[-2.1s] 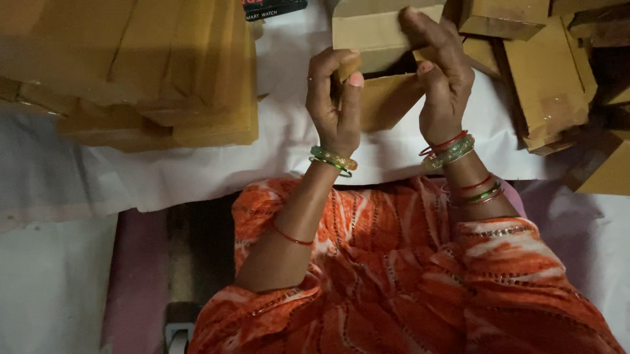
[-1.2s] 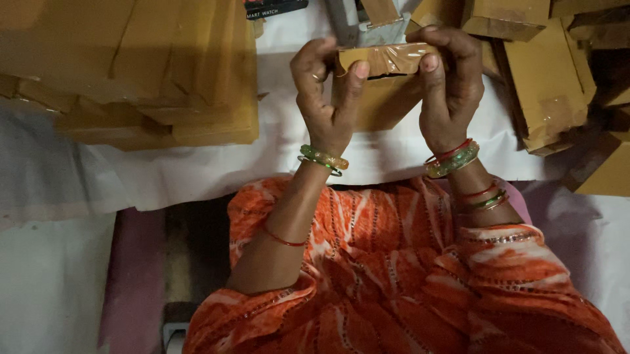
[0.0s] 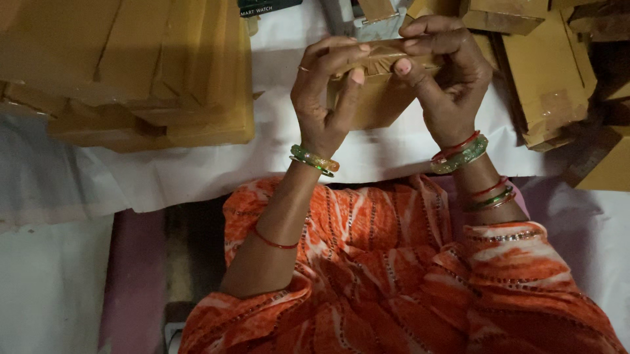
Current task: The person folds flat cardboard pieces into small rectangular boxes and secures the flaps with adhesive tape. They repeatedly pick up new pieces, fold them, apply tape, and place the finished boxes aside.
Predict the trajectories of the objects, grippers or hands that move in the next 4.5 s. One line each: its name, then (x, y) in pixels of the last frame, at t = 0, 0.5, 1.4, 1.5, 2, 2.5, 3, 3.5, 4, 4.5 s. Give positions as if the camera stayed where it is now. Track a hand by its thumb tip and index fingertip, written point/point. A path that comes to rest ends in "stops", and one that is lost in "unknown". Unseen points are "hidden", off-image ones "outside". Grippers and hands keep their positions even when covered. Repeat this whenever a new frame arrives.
brown cardboard box: (382, 82) (382, 78) (382, 79) (382, 79) (384, 78) (367, 79) (382, 88) (365, 74) (357, 78) (365, 75)
left hand: (365, 72)/(362, 52) (380, 80)/(362, 53) (376, 81)/(359, 70) (377, 80)/(360, 69) (388, 88)/(370, 58) (353, 66)/(334, 45) (324, 104)/(315, 98) (382, 89)/(365, 52) (373, 84)/(356, 60) (376, 84)/(364, 63)
right hand: (402, 64)/(413, 55) (387, 84)/(414, 53) (395, 78)/(415, 59) (397, 77)/(415, 59) (391, 87)/(444, 12) (374, 125)/(382, 52) (396, 97)/(398, 67) (383, 81)/(384, 58) (416, 51)/(403, 34) (393, 8)/outside

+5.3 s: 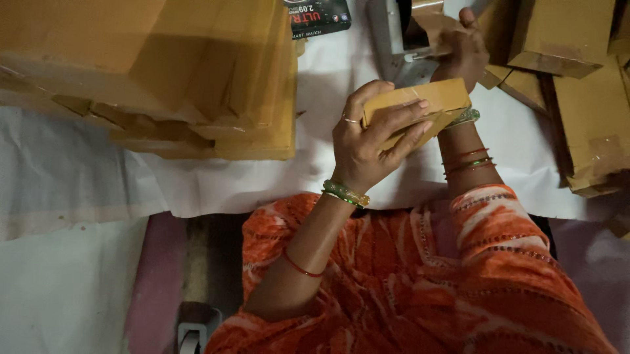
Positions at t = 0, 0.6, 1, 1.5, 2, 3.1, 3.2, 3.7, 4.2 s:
brown cardboard box: (415, 113) (412, 112) (409, 116) (409, 116) (411, 119) (406, 125) stops
strip of brown tape: (437, 29) (428, 45) (427, 55) (471, 81) (414, 113) (405, 106) (406, 104) (422, 109) (426, 104)
left hand: (426, 126)/(419, 105) (421, 122)/(413, 102) (418, 121)/(411, 100) (418, 119)/(407, 95) (406, 132)/(409, 96) (395, 110)/(401, 86) (395, 112)/(403, 85) (415, 121)/(414, 102) (409, 114)/(414, 99)
right hand: (453, 31)/(455, 25) (443, 64)/(443, 68) (432, 75)/(437, 76) (502, 77)/(502, 81) (424, 115)/(422, 109) (411, 131)/(409, 122) (417, 119)/(408, 109) (432, 112)/(434, 99) (448, 101)/(448, 95)

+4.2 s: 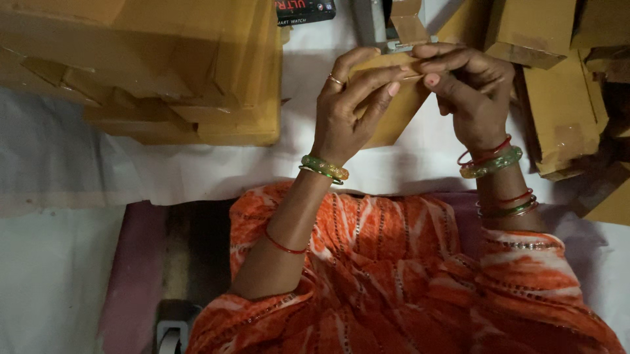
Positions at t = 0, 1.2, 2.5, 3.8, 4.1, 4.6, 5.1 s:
brown cardboard box: (392, 96) (392, 118) (405, 84) (397, 104) (419, 70) (394, 133) (395, 123)
left hand: (393, 86)/(398, 71) (345, 99)/(317, 97) (321, 79)/(325, 71) (348, 78)/(350, 84) (316, 79)/(313, 60) (337, 85)/(331, 88) (342, 81)/(341, 76)
right hand: (431, 73)/(431, 68) (458, 78)/(450, 88) (516, 60)/(505, 78) (461, 78)/(452, 91) (535, 71)/(517, 81) (469, 85)/(457, 101) (480, 66)/(460, 85)

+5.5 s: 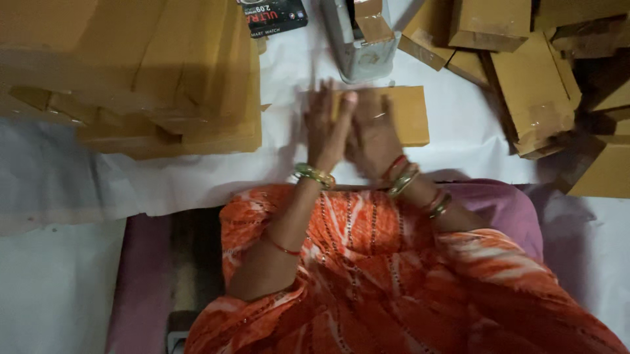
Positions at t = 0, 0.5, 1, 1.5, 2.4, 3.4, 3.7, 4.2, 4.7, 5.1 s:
brown cardboard box: (379, 116) (378, 114) (368, 116) (431, 68) hidden hidden hidden hidden hidden hidden
brown cardboard box: hidden hidden hidden hidden hidden (561, 14) (501, 25) (341, 95) (332, 91) (350, 101)
left hand: (352, 99)/(323, 80) (363, 109)/(334, 85) (327, 107)/(306, 101) (331, 104)/(312, 93) (354, 116)/(340, 105) (350, 111)/(336, 100) (353, 107)/(339, 97) (313, 87)/(346, 72) (342, 90)/(350, 74) (371, 98)/(342, 59)
right hand: (347, 128)/(356, 96) (351, 130)/(360, 89) (409, 99)/(422, 84) (479, 77)/(519, 55) (539, 67)/(602, 20) (613, 29)/(609, 22) (542, 52)/(536, 59) (395, 121)/(383, 108) (368, 123)/(361, 112) (350, 156)/(360, 96)

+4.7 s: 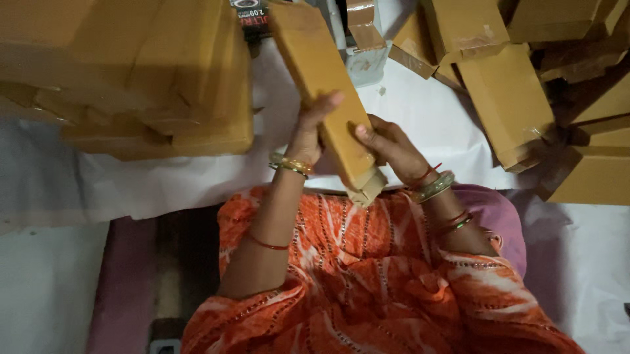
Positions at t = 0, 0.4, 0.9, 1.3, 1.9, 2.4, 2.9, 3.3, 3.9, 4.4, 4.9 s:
brown cardboard box: (323, 96) (340, 107) (329, 122) (331, 122) (346, 106) (327, 88) (330, 76) (367, 65) (350, 90) (359, 100) (376, 99)
left hand: (332, 96)/(341, 81) (360, 104)/(332, 65) (332, 96)/(324, 73) (334, 95)/(315, 65) (359, 112)/(341, 83) (337, 91)/(332, 76) (332, 81)/(315, 65) (363, 93)/(307, 51) (375, 119)/(366, 99) (363, 87)/(301, 52) (379, 108)/(313, 50)
right hand: (357, 129)/(351, 118) (339, 160)/(349, 102) (340, 173)/(343, 112) (343, 175)/(347, 106) (348, 156)/(364, 91) (338, 162)/(373, 88) (348, 133)/(380, 76) (375, 108)/(422, 62) (394, 106)/(406, 62) (384, 96)/(434, 46) (402, 110)/(454, 55)

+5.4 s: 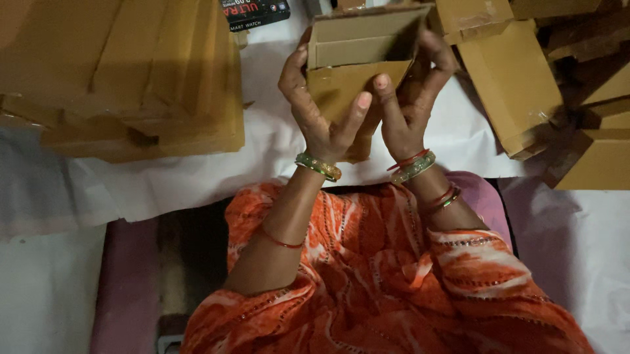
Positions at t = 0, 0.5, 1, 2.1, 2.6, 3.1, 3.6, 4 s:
brown cardboard box: (356, 84) (358, 93) (362, 108) (361, 109) (364, 112) (358, 112) (360, 113) (356, 146)
left hand: (364, 96)/(304, 49) (340, 86)/(335, 50) (331, 87)/(316, 49) (336, 74)/(317, 45) (337, 75)/(336, 59) (318, 83)/(328, 78) (342, 79)/(332, 84) (307, 70)/(306, 73)
right hand: (382, 77)/(432, 39) (405, 65)/(411, 65) (415, 81)/(401, 67) (384, 77)/(399, 56) (387, 80)/(401, 70) (359, 105)/(390, 81) (368, 103)/(397, 89) (392, 109)/(378, 55)

